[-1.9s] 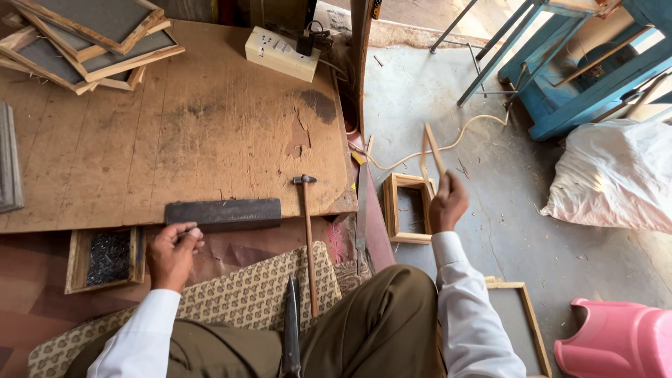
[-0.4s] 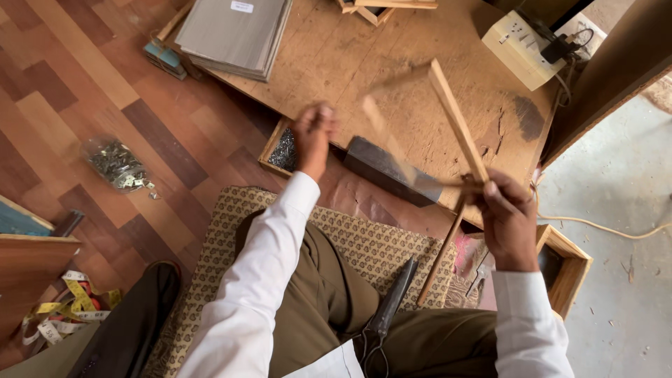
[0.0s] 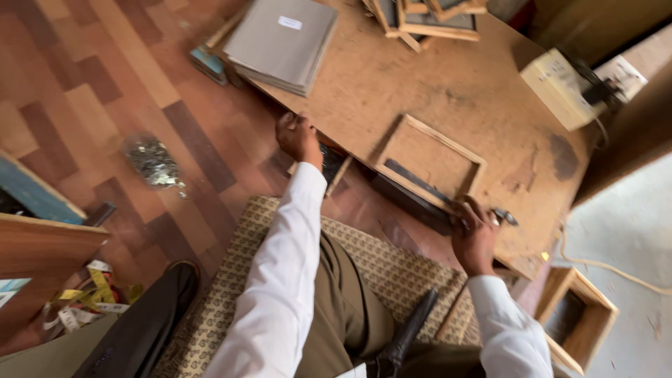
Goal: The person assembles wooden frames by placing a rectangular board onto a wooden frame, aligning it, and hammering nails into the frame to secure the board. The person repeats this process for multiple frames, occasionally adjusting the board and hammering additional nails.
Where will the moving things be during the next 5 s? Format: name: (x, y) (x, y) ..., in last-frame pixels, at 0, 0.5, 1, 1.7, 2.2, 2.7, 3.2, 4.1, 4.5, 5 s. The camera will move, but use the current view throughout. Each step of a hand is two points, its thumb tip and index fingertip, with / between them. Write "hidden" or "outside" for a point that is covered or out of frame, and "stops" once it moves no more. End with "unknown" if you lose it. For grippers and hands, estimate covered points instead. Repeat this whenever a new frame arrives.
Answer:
grey wood-grain board with white sticker: (279, 38) (281, 34) (276, 22) (433, 163) (436, 164) stops
left hand: (303, 112)/(292, 109) (297, 77)/(280, 84) (282, 79)/(279, 80) (362, 161)/(362, 158) (371, 174)/(374, 160) (373, 174)/(375, 161) (375, 174)/(377, 162) (323, 164)/(323, 159) (313, 178)/(317, 174) (319, 168)/(320, 165)
right hand: (454, 218)/(454, 203) (451, 258)/(460, 247) (444, 248)/(450, 239) (451, 225)/(462, 211) (453, 221)/(455, 215) (455, 221)/(458, 216) (456, 222)/(457, 217) (456, 219)/(455, 215) stops

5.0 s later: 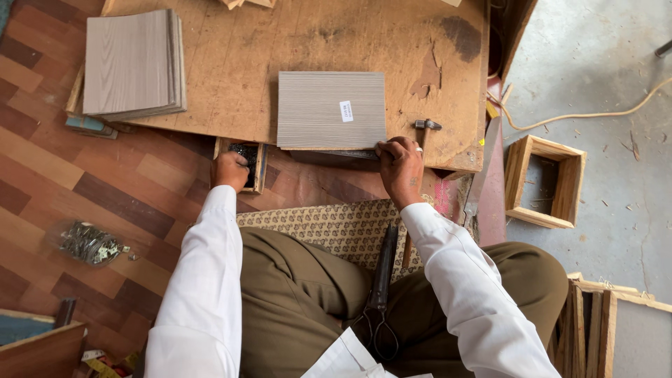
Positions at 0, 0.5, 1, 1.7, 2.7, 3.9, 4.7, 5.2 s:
grey wood-grain board with white sticker: (332, 110) (332, 107) (333, 98) (386, 66) (333, 108) (327, 103) stops
left hand: (245, 165)/(246, 162) (245, 154)/(246, 153) (285, 136)/(282, 130) (275, 135)/(276, 135) (288, 146)/(286, 146) (317, 144)/(319, 139) (365, 137)/(365, 139) (369, 141)/(368, 142)
right hand: (382, 149)/(382, 147) (380, 146)/(383, 142) (380, 146)/(384, 141) (459, 57)/(466, 59) (386, 148)/(386, 144) (381, 143)/(378, 141) (410, 199)/(426, 189) (408, 234)/(411, 228)

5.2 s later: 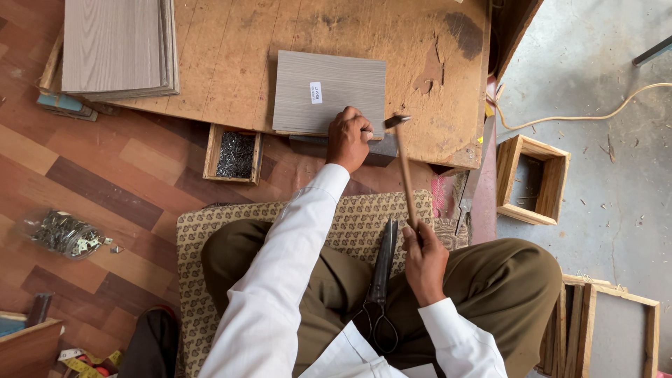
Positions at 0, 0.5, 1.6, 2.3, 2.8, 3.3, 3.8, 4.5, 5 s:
grey wood-grain board with white sticker: (329, 93) (330, 94) (331, 93) (333, 92) (355, 90) stops
small hammer with wooden handle: (406, 181) (416, 166) (413, 165) (381, 178) (373, 173) stops
left hand: (368, 133)/(368, 134) (368, 133)/(368, 133) (359, 127)/(361, 129) (280, 130)/(285, 120) (309, 132)/(310, 124) (234, 156)/(236, 149) (235, 155)/(240, 155) (315, 126)/(321, 125) (321, 128)/(323, 127)
right hand: (406, 228)/(408, 222) (420, 229)/(428, 213) (421, 221)/(427, 208) (394, 220)/(400, 211) (385, 214)/(392, 204) stops

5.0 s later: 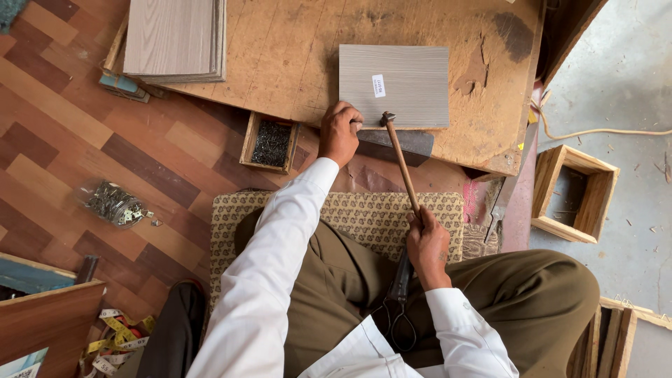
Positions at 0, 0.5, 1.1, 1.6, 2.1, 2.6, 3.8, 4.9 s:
grey wood-grain board with white sticker: (394, 86) (395, 86) (395, 85) (394, 85) (394, 83) (407, 103) (375, 108) (382, 98)
small hammer with wooden handle: (404, 171) (392, 170) (397, 166) (406, 156) (397, 160) (467, 177) stops
left hand: (355, 123)/(357, 122) (358, 123)/(360, 124) (347, 119)/(354, 115) (347, 116)/(351, 112) (348, 115)/(354, 110) (369, 146)/(363, 139) (319, 112)/(311, 109) (328, 119)/(324, 118)
right hand: (411, 214)/(419, 208) (406, 211)/(413, 199) (410, 212)/(416, 204) (414, 209)/(420, 196) (416, 203)/(420, 196) (453, 199)/(474, 189) (404, 161)/(408, 152) (430, 136)/(440, 127)

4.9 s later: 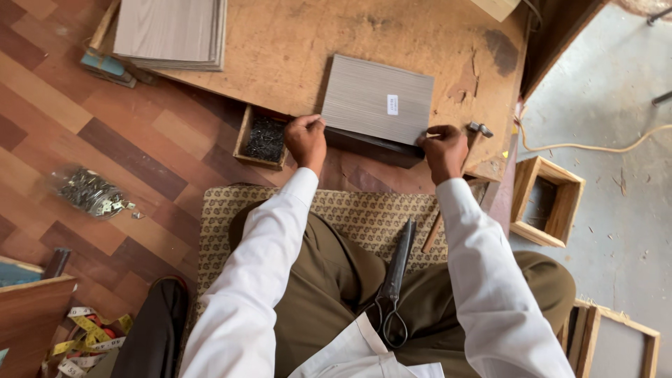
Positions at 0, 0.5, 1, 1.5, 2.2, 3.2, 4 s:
small hammer with wooden handle: (455, 183) (455, 183) (455, 183) (455, 183) (455, 183) (448, 178) (432, 185)
left hand: (322, 118)/(319, 117) (321, 117)/(320, 116) (270, 150)/(276, 143) (266, 141)/(269, 143) (401, 130)/(404, 133) stops
right hand: (421, 140)/(431, 132) (416, 137)/(424, 130) (415, 136)/(423, 137) (414, 137)/(422, 136) (414, 138)/(422, 135) (432, 219)/(428, 216) (427, 229)/(429, 222)

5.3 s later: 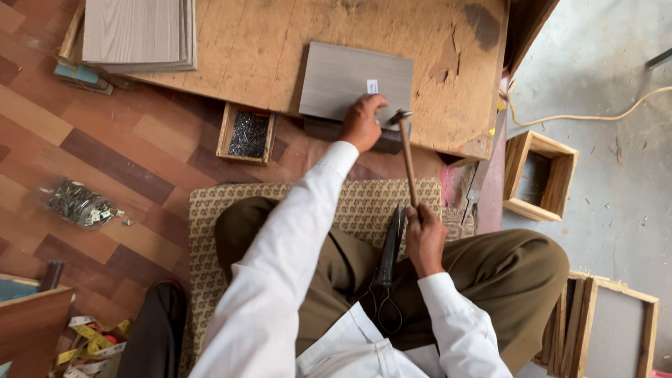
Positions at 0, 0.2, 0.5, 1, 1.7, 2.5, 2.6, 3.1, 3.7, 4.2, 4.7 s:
grey wood-grain board with white sticker: (356, 85) (356, 86) (370, 84) (373, 84) stops
small hammer with wooden handle: (410, 172) (409, 171) (388, 163) (383, 161) (385, 162) (382, 164) (382, 164) (384, 164) (384, 162) (384, 163) (372, 158)
left hand: (374, 119)/(383, 102) (327, 120)/(324, 100) (330, 118)/(323, 112) (250, 127)/(251, 122) (256, 115)/(256, 119) (330, 114)/(333, 112) (330, 114)/(333, 113) (337, 118)/(336, 116) (332, 111)/(333, 110) (337, 119)/(336, 118) (339, 118)/(337, 117)
right hand: (411, 208)/(415, 209) (408, 206)/(413, 203) (392, 198)/(398, 191) (389, 198)/(394, 190) (390, 197)/(397, 190) (388, 200)/(393, 194) (388, 201)/(392, 195) (388, 201)/(393, 193) (389, 198)/(395, 194) (388, 199)/(395, 194) (382, 198)/(388, 185)

